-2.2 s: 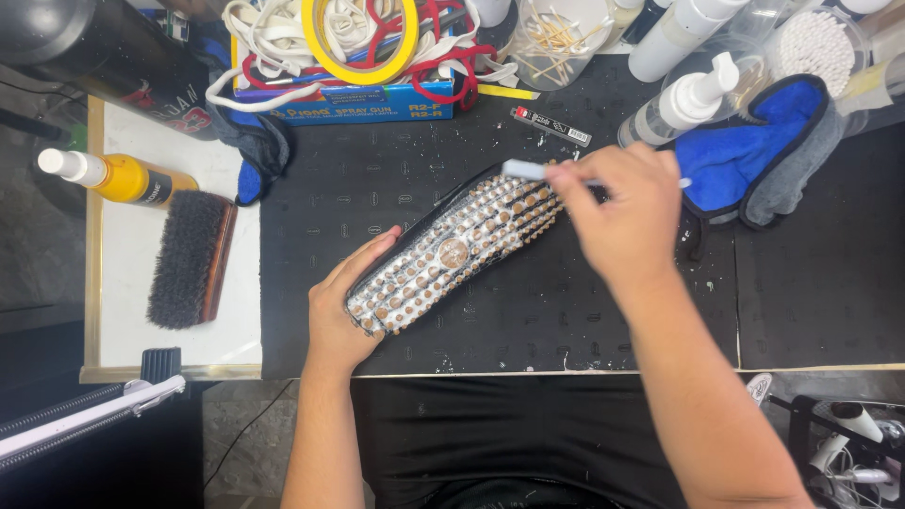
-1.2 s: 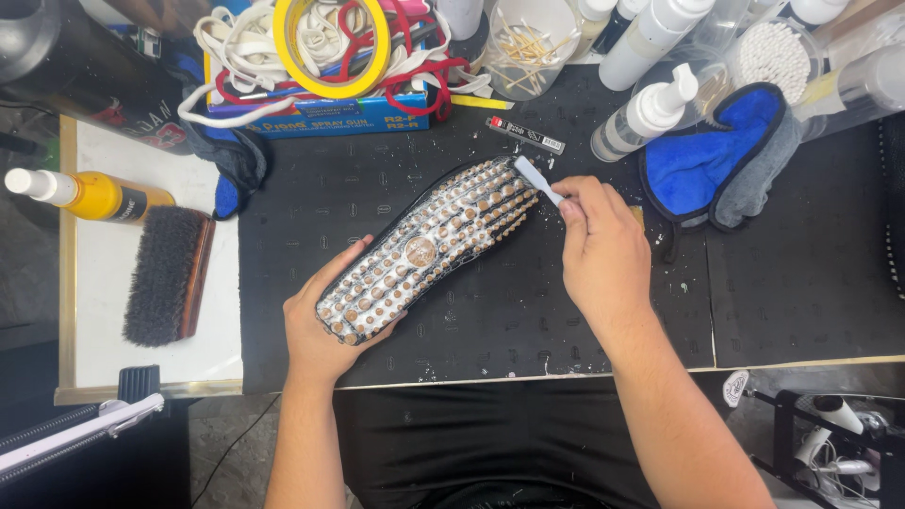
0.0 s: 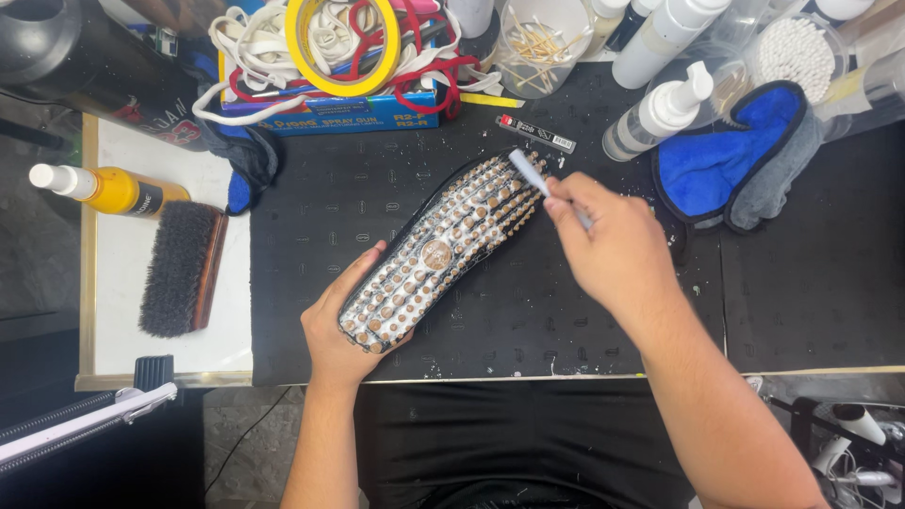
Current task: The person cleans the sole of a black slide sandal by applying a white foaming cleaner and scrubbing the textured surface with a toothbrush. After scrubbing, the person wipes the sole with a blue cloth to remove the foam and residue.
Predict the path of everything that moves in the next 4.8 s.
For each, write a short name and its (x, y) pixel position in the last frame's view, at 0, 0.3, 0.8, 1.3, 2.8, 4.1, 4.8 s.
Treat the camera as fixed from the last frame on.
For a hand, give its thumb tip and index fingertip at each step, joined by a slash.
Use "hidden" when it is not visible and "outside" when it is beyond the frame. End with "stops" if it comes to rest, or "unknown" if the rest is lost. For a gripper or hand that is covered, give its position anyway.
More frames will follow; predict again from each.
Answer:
black shoe with tan studded sole: (441, 250) (442, 249) (439, 247) (429, 236) stops
white toothbrush with dark bristles: (571, 206) (558, 218) (570, 202) (528, 258) (513, 252) (497, 249) (484, 253)
left hand: (427, 320)/(374, 250) (426, 321)/(372, 250) (422, 315)/(371, 247) (417, 306)/(367, 242) stops
right hand: (558, 198)/(558, 189) (545, 201)/(543, 187) (544, 205)/(544, 194) (528, 249)/(526, 231) (503, 246)/(503, 240) (486, 259)/(486, 244) (469, 266)/(462, 244)

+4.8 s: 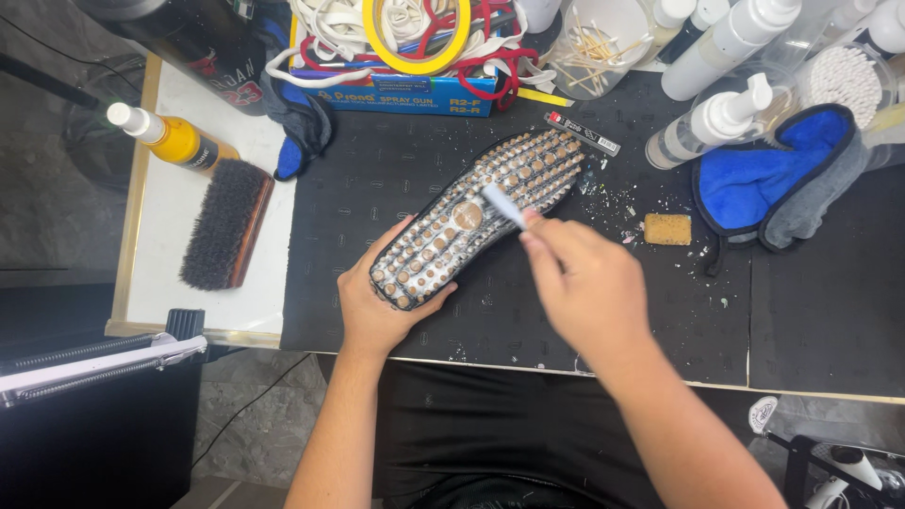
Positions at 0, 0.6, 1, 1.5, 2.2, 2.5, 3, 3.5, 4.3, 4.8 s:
white toothbrush with dark bristles: (537, 236) (553, 227) (534, 239) (497, 258) (473, 285) (542, 227) (564, 209) (529, 225) (567, 249) (604, 213)
right hand: (521, 246)/(516, 225) (545, 231)/(544, 212) (504, 256)/(503, 235) (496, 271)/(491, 249) (476, 315)/(462, 278) (526, 233)/(523, 210) (551, 210)/(551, 191) (520, 231)/(517, 218) (558, 247)/(560, 233) (583, 219)/(588, 200)

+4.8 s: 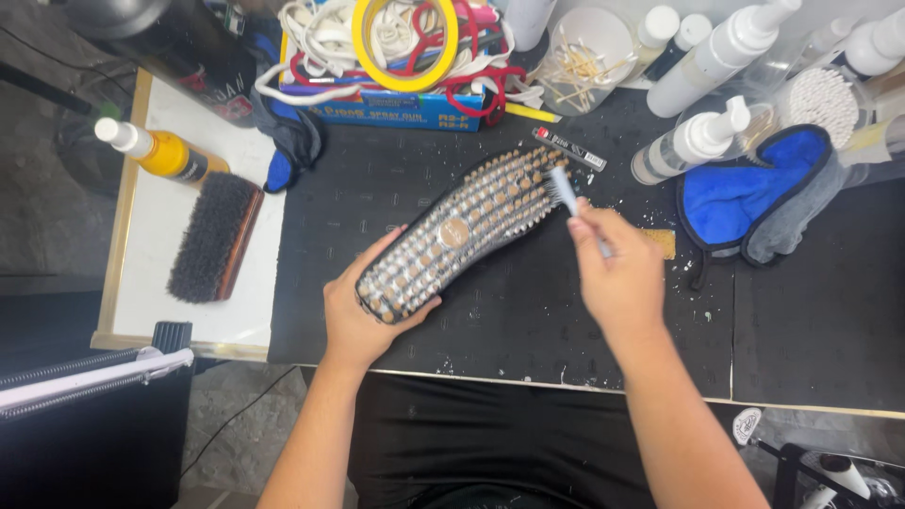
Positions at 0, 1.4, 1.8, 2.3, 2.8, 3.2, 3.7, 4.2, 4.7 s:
black shoe with tan studded sole: (460, 232) (470, 241) (470, 242) (458, 235) (466, 236) (466, 241) (463, 240) (462, 247) (490, 219)
white toothbrush with dark bristles: (587, 225) (475, 284) (468, 335) (709, 245) (720, 269) stops
blue and gray microfiber cloth: (758, 195) (758, 195) (758, 195) (758, 195) (758, 195) (765, 182) (839, 175) (531, 195) (427, 257)
right hand: (567, 230)/(571, 212) (471, 291)/(467, 277) (464, 350)/(447, 324) (699, 254)/(697, 230) (734, 240)/(793, 212) (771, 213)/(794, 187) (837, 205)/(872, 197) (537, 217)/(555, 158) (410, 318)/(388, 286)

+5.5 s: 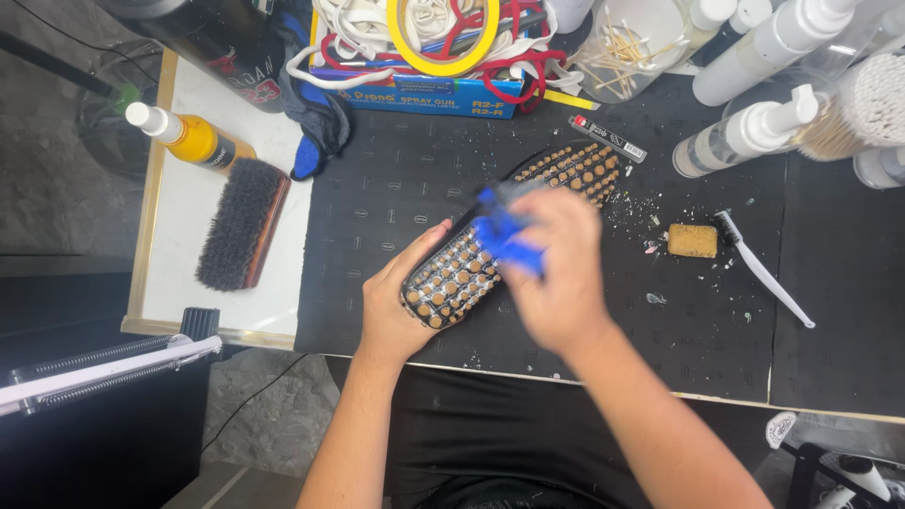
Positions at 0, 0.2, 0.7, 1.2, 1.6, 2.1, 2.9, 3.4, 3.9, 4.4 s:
black shoe with tan studded sole: (484, 252) (509, 231) (499, 230) (497, 228) (498, 229) (509, 231) (514, 207) (500, 231) (510, 219) (502, 234)
blue and gray microfiber cloth: (512, 230) (415, 325) (604, 192) (531, 239) (501, 252) (421, 294) (459, 259) (504, 257) (436, 271) (572, 207)
left hand: (470, 291)/(442, 224) (451, 274)/(440, 223) (475, 300)/(438, 220) (476, 299)/(438, 224) (472, 297)/(435, 226) (462, 285)/(437, 231) (471, 285)/(440, 228) (471, 289)/(444, 225) (464, 281)/(440, 228) (472, 288)/(444, 225)
right hand: (505, 260)/(517, 239) (415, 362)/(405, 350) (598, 209)/(600, 178) (520, 245)/(508, 224) (506, 274)/(493, 251) (440, 320)/(438, 308) (460, 276)/(448, 257) (477, 262)/(477, 239) (435, 314)/(429, 286) (559, 173)/(565, 167)

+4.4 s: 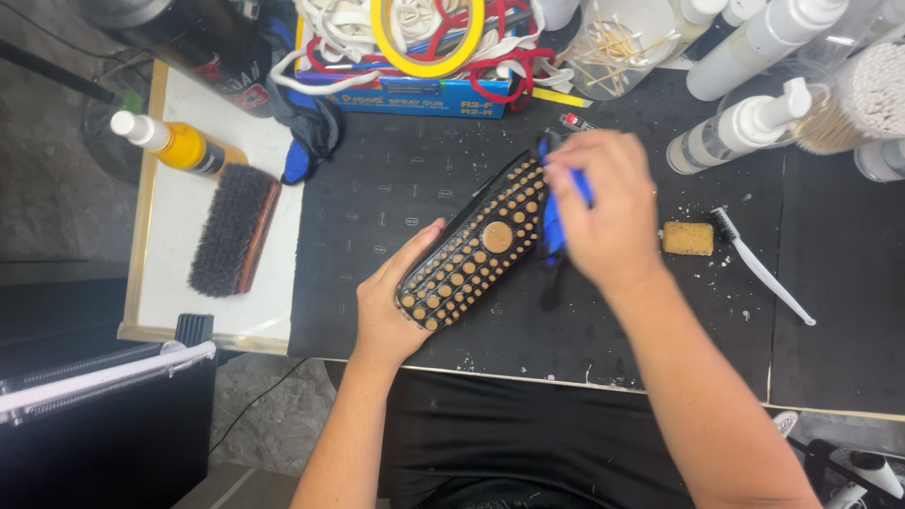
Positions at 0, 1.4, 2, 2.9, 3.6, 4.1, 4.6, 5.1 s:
black shoe with tan studded sole: (495, 235) (512, 231) (504, 241) (511, 226) (516, 254) (506, 237) (515, 208) (508, 203)
blue and gray microfiber cloth: (563, 206) (461, 283) (555, 198) (500, 270) (609, 190) (622, 196) (620, 229) (615, 203)
left hand: (466, 289)/(436, 227) (451, 285)/(442, 236) (461, 287)/(443, 234) (467, 291)/(446, 235) (474, 293)/(466, 245) (469, 304)/(445, 226) (464, 283)/(460, 204) (515, 257)/(490, 143)
right hand: (549, 173)/(556, 167) (422, 344)/(413, 317) (540, 209)/(554, 189) (484, 296)/(491, 261) (605, 169)/(599, 147) (623, 192)/(614, 171) (604, 227)/(652, 194) (610, 195)/(625, 175)

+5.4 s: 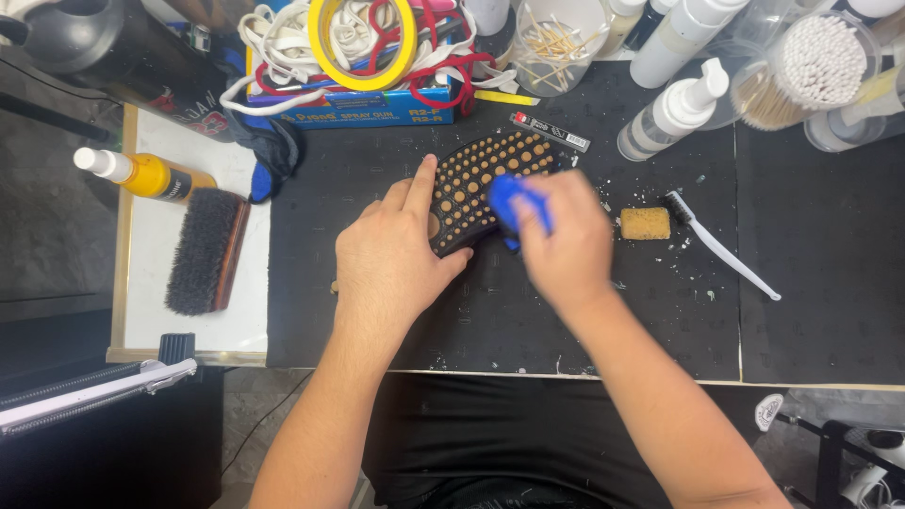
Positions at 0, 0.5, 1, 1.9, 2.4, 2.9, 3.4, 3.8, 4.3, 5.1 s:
black shoe with tan studded sole: (450, 212) (437, 215) (430, 217) (436, 241) (491, 230) (549, 216) (538, 243) (520, 226) (524, 255) (507, 244)
blue and gray microfiber cloth: (519, 206) (536, 195) (396, 287) (483, 195) (535, 204) (604, 215) stops
left hand: (466, 259)/(425, 151) (426, 293)/(389, 187) (418, 301)/(335, 231) (423, 309)/(367, 259) (466, 340)/(379, 291) (575, 348)/(479, 233) (504, 179)/(468, 117) (631, 297)/(549, 196) (560, 136)/(497, 60) (550, 249)/(456, 151)
right hand: (517, 201)/(524, 181) (530, 183)/(539, 174) (387, 316)/(380, 287) (485, 167)/(496, 164) (530, 263)/(530, 212) (612, 233)/(553, 203) (592, 243)/(530, 212) (572, 255)/(522, 209) (564, 236)/(526, 195) (559, 231)/(533, 190)

